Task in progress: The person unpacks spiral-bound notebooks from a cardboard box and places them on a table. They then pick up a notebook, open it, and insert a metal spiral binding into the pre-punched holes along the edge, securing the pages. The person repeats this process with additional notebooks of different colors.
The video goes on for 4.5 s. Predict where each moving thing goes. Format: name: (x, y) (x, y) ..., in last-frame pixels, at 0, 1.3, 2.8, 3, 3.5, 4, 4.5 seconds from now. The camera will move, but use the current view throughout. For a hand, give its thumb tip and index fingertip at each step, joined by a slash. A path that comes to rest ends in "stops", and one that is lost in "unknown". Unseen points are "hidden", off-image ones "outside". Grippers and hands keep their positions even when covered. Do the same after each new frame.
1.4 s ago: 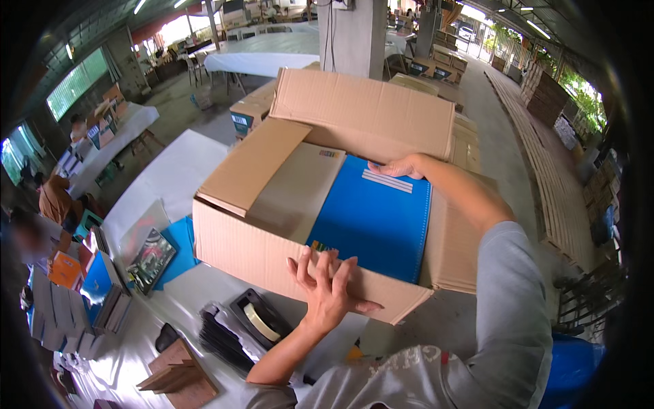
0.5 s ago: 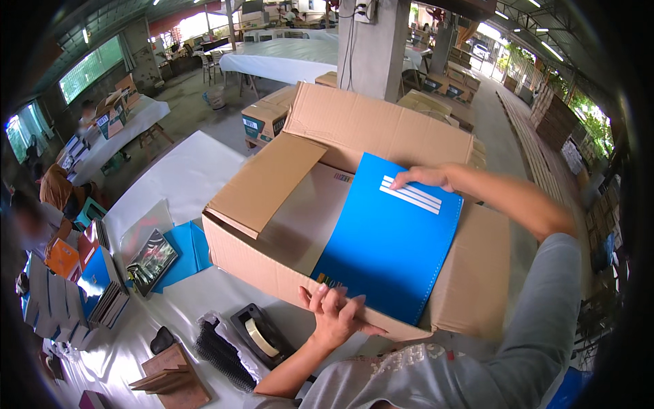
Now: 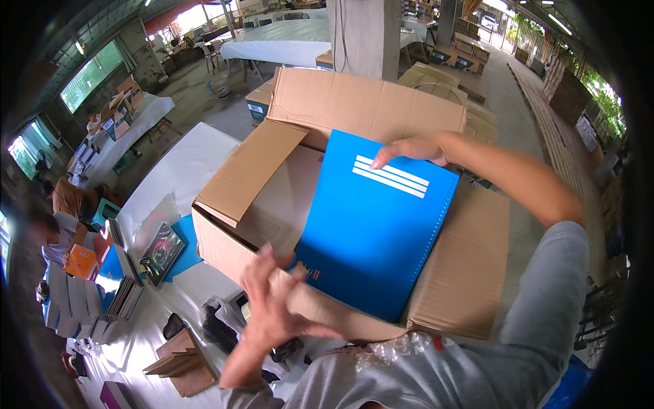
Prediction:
stack of notebooks with light blue top cover: (374, 223) (340, 236) (354, 238) (354, 237) (343, 225) (359, 225) (410, 149)
left hand: (341, 336)/(297, 266) (289, 207)/(287, 187) (281, 197)/(288, 159) (282, 198)/(288, 158) (276, 195)/(287, 176) (312, 194)/(312, 181) (366, 95)/(304, 54)
right hand: (371, 165)/(370, 167) (360, 106)/(319, 127) (432, 216)/(403, 195) (430, 216)/(405, 193) (419, 213)/(420, 175) (425, 240)/(423, 167) (492, 162)/(478, 117)

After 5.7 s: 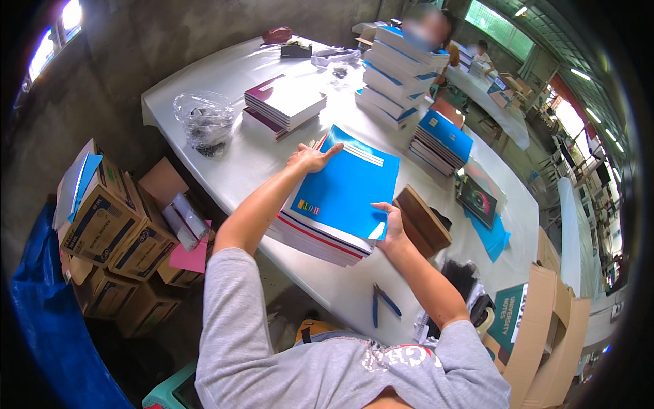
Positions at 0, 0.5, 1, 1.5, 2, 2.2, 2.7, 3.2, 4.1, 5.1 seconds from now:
stack of notebooks with light blue top cover: (340, 196) (326, 177) (335, 164) stops
stack of blue and red notebooks: (542, 381) (542, 381) (542, 381) (542, 381) (516, 372) (516, 372) (512, 375) (506, 376) (535, 375) (541, 375)
left hand: (341, 149)/(306, 152) (317, 146)/(288, 148) (307, 143)/(293, 126) (532, 269)/(552, 252) (491, 387)/(514, 387) (494, 391)/(515, 389) (509, 392)/(514, 394) (512, 391)/(516, 394) (543, 364)/(563, 336) (549, 355)/(548, 345)
right hand: (372, 203)/(359, 198) (333, 187)/(330, 186) (429, 221)/(423, 207) (553, 376)/(555, 373) (529, 359)/(523, 372) (530, 361)/(518, 372) (524, 367)/(519, 378) (520, 366)/(507, 372) (539, 376)/(533, 374) (548, 388)/(548, 375)

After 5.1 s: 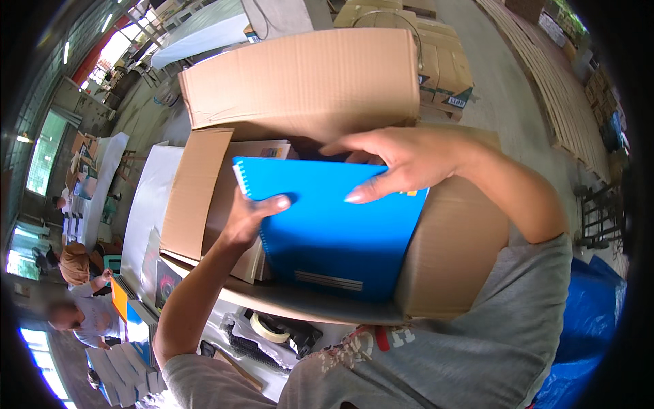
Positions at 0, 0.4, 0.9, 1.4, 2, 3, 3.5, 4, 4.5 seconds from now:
stack of blue and red notebooks: (329, 225) (287, 302) (313, 256) outside outside outside outside stops
brown wooden stand: (225, 387) (225, 387) (225, 387) (225, 387) (225, 387) (225, 387) (225, 387) (225, 387) (246, 392)
left hand: (282, 211)/(275, 169) (217, 244)/(237, 241) (254, 271)/(232, 215) unknown
right hand: (364, 210)/(335, 157) (412, 190)/(386, 159) (414, 291)/(375, 188) (445, 244)/(432, 118) outside/(189, 365) outside outside (207, 381)/(182, 371) (230, 388)/(219, 381)

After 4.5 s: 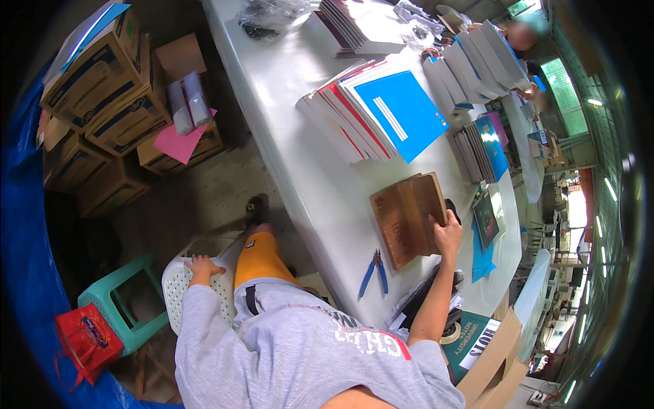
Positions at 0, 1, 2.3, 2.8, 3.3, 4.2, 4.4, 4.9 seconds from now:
light blue punched notebook: (401, 112) (401, 112) (429, 104) (421, 145) (344, 192) (483, 184) (471, 173) (445, 201)
brown wooden stand: (411, 218) (389, 227) (411, 219) (411, 219) (411, 219) (411, 219) (411, 219) (389, 223)
left hand: (226, 273)/(204, 257) (214, 214)/(209, 213) (370, 102)/(365, 74) (341, 103)/(344, 81) (312, 167)/(321, 145) (403, 165)/(407, 145) (398, 161)/(396, 146) (380, 170)/(386, 161)
right hand: (432, 217)/(442, 214) (412, 247)/(420, 237) (452, 133)/(461, 135) (399, 223)/(442, 252) (339, 242)/(365, 245) (472, 258)/(490, 257) (473, 239)/(491, 235) (422, 245)/(442, 247)

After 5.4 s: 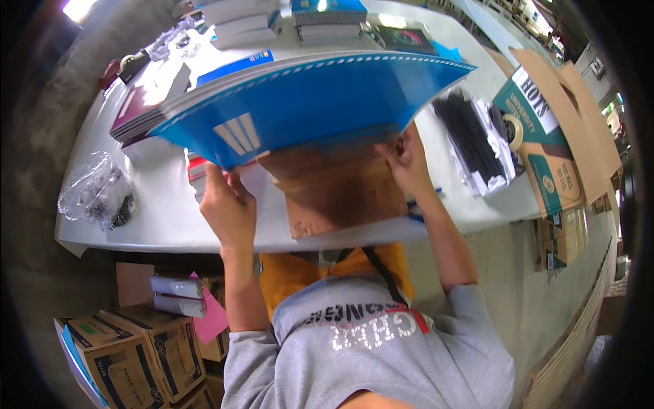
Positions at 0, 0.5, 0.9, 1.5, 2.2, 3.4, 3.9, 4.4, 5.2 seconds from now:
light blue punched notebook: (312, 107) (332, 225) (404, 151) (345, 163) (346, 155) (348, 146) (345, 146) (344, 109) (341, 197)
brown wooden stand: (337, 184) (345, 166) (350, 187) (356, 215) (356, 210) stops
dark blue notebook cover: (235, 67) (235, 67) (235, 67) (235, 67) (235, 67) (138, 81) (234, 81) stops
left hand: (236, 173)/(231, 162) (256, 179)/(241, 159) (318, 160)/(314, 138) (278, 216)/(268, 184) (285, 180)/(269, 165) (159, 135)/(155, 126) (281, 166)/(240, 120) (241, 156)/(161, 132) (302, 234)/(281, 215)
right hand: (378, 147)/(388, 113) (395, 200)/(407, 181) (459, 136)/(455, 122) (420, 166)/(421, 146) (417, 169)/(410, 148) (436, 140)/(440, 119) (417, 148)/(426, 125) (505, 145)/(522, 103) (396, 218)/(404, 203)

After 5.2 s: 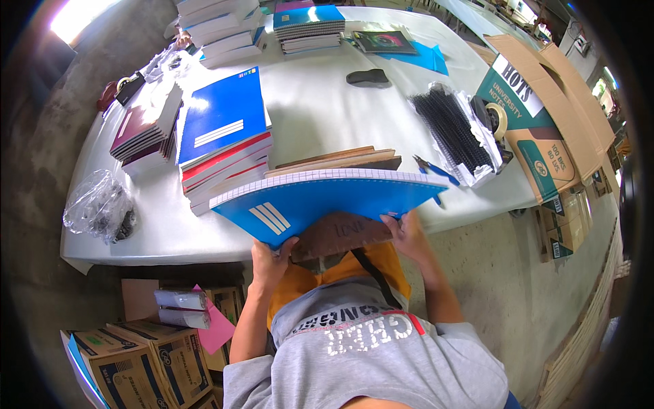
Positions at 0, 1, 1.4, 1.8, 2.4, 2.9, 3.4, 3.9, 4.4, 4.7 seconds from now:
light blue punched notebook: (327, 199) (311, 103) (332, 148) (316, 169) (305, 156) (304, 168) (308, 164) (308, 164) (306, 170) (298, 165)
brown wooden stand: (337, 194) (337, 194) (337, 194) (327, 220) (310, 220) stops
black spiral binding coil: hidden hidden hidden hidden hidden (447, 83) (440, 135) (439, 146) (444, 158) (443, 163)
left hand: (293, 237)/(271, 220) (266, 184)/(257, 179) (268, 206)/(266, 194) (261, 217)/(256, 206) (407, 154)/(376, 122) (411, 170)/(374, 146) (407, 160)/(382, 155) (415, 163)/(381, 157) (394, 166)/(361, 152) (393, 170)/(358, 162)
right hand: (383, 216)/(391, 200) (389, 130)/(397, 113) (409, 148)/(407, 134) (373, 197)/(386, 160) (435, 121)/(436, 115) (449, 98)/(441, 71) (437, 143)/(427, 127) (432, 157)/(423, 143) (430, 166)/(423, 144) (430, 159)/(406, 140)

